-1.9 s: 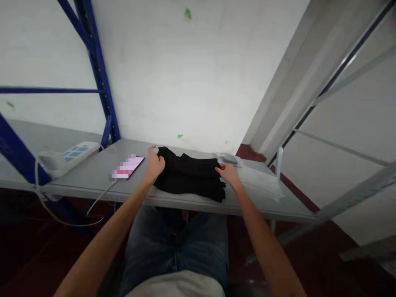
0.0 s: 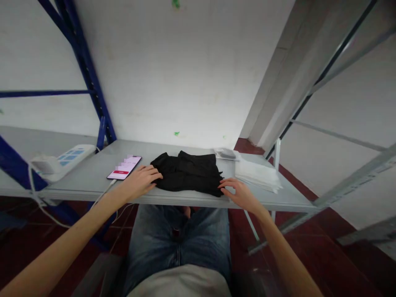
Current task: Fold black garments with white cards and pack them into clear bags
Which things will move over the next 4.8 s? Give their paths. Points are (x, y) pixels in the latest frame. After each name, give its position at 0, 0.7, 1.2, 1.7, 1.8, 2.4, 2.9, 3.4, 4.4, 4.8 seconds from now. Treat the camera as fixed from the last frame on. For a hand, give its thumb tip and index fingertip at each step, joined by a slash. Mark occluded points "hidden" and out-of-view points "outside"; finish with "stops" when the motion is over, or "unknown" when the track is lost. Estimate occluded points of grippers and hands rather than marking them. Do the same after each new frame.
black garment: (188, 170) (188, 170) (187, 166) (190, 169) (190, 168) (195, 166) (195, 162) (191, 168) (190, 167) (193, 169)
left hand: (156, 182)/(162, 181) (159, 174)/(165, 170) (160, 147)/(159, 146) (169, 162)/(170, 156) (178, 170)/(179, 165) (180, 173)/(179, 168) (183, 146)/(183, 144) (189, 168)/(189, 161) (186, 171)/(184, 161) (191, 164)/(187, 153)
right hand: (222, 188)/(218, 188) (223, 182)/(220, 179) (220, 181)/(217, 175) (218, 174)/(216, 174) (218, 172)/(216, 172) (217, 152)/(217, 157) (216, 150)/(216, 147) (196, 165)/(197, 157) (194, 167)/(205, 158) (204, 162)/(209, 156)

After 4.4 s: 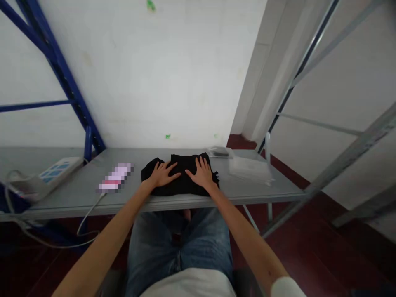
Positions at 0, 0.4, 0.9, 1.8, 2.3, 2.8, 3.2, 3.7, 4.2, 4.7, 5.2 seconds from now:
black garment: (183, 170) (187, 171) (192, 170) hidden hidden hidden hidden hidden hidden hidden hidden
black garment: (220, 152) (220, 152) (223, 154) (185, 169) (181, 172) (179, 174) (184, 178) (197, 161) (185, 174) (188, 177) (188, 177)
clear plastic bag: (219, 152) (219, 152) (222, 152) (183, 167) (179, 170) (178, 169) (174, 174) (173, 172) (165, 157) (179, 170) (177, 174)
left hand: (180, 174)/(177, 164) (184, 167)/(179, 155) (189, 174)/(187, 165) (178, 176)/(178, 169) (175, 185)/(177, 185) (164, 176)/(165, 176) (171, 182)/(174, 180) (156, 171)/(155, 170) (149, 166)/(145, 168) (164, 175)/(161, 171) (178, 182)/(180, 174)
right hand: (187, 170)/(198, 158) (197, 163)/(201, 156) (213, 157)/(209, 153) (185, 176)/(182, 176) (182, 183)/(181, 184) (203, 171)/(201, 171) (188, 184)/(185, 173) (210, 165)/(208, 157) (198, 176)/(194, 169) (202, 171)/(198, 170) (193, 176)/(188, 173)

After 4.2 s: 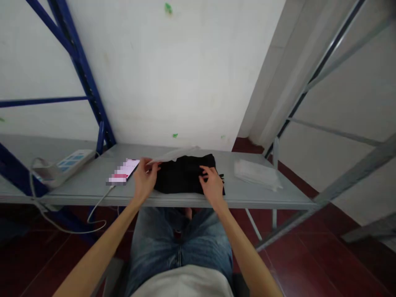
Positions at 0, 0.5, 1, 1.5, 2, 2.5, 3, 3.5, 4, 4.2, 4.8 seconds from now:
black garment: (193, 172) (196, 174) (196, 174) (196, 174) (196, 174) (196, 174) (196, 174) (196, 174) (202, 171) stops
clear plastic bag: (175, 153) (188, 167) (187, 170) (185, 171) (192, 167) (193, 167) (236, 157) (261, 168) stops
left hand: (158, 162)/(155, 163) (172, 171)/(169, 168) (186, 179)/(188, 171) (190, 182)/(192, 177) (178, 173)/(180, 172) (178, 172)/(179, 172) (183, 180)/(183, 172) (181, 183)/(181, 176) (188, 177)/(194, 172) (192, 170)/(194, 166) (184, 177)/(184, 170)
right hand: (204, 175)/(201, 168) (209, 170)/(205, 169) (200, 174)/(195, 171) (194, 177)/(189, 177) (209, 166)/(204, 167) (210, 170)/(208, 159) (238, 164)/(237, 158) (258, 176)/(255, 171) (211, 178)/(211, 172) (207, 180)/(207, 175) (217, 174)/(217, 173)

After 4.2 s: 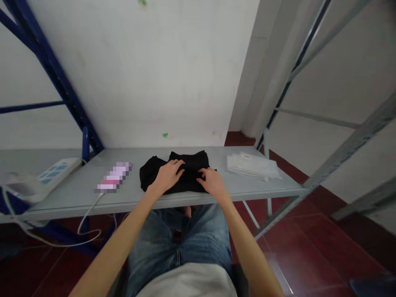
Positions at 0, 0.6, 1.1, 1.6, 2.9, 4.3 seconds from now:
black garment: (189, 170) (188, 170) (181, 167) (176, 165) (174, 170) (186, 164)
left hand: (182, 169)/(185, 165) (175, 177)/(175, 171) (159, 162)/(159, 163) (151, 164)/(142, 154) (153, 175)/(155, 171) (171, 148)/(171, 147)
right hand: (199, 178)/(198, 173) (208, 171)/(208, 170) (201, 170)/(204, 169) (207, 157)/(207, 154) (217, 179)/(209, 178) (207, 151)/(206, 149)

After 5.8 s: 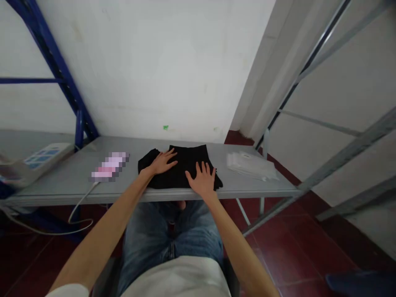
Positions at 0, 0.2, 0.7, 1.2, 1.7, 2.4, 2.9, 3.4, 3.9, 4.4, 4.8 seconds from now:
right hand: (188, 171)/(198, 162) (187, 171)/(199, 162) (182, 160)/(190, 152) (180, 157)/(182, 150) (184, 159)/(187, 152) (194, 156)/(195, 148) (191, 157)/(198, 152) (191, 155)/(197, 152) (176, 160)/(175, 155) (182, 173)/(193, 163) (184, 176)/(196, 164)

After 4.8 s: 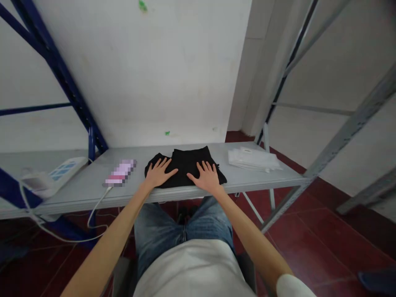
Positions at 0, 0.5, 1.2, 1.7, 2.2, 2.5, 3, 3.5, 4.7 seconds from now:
left hand: (176, 170)/(171, 159) (178, 168)/(176, 158) (177, 151)/(177, 147) (160, 155)/(162, 151) (160, 153)/(156, 151) (158, 155)/(158, 153) (158, 161)/(162, 161) (157, 180)/(161, 173) (155, 161)/(144, 167)
right hand: (188, 174)/(198, 163) (191, 170)/(199, 159) (209, 149)/(207, 146) (208, 158)/(201, 157) (193, 162)/(186, 158) (205, 162)/(199, 160) (218, 175)/(212, 173) (222, 181)/(216, 178) (196, 148)/(192, 146)

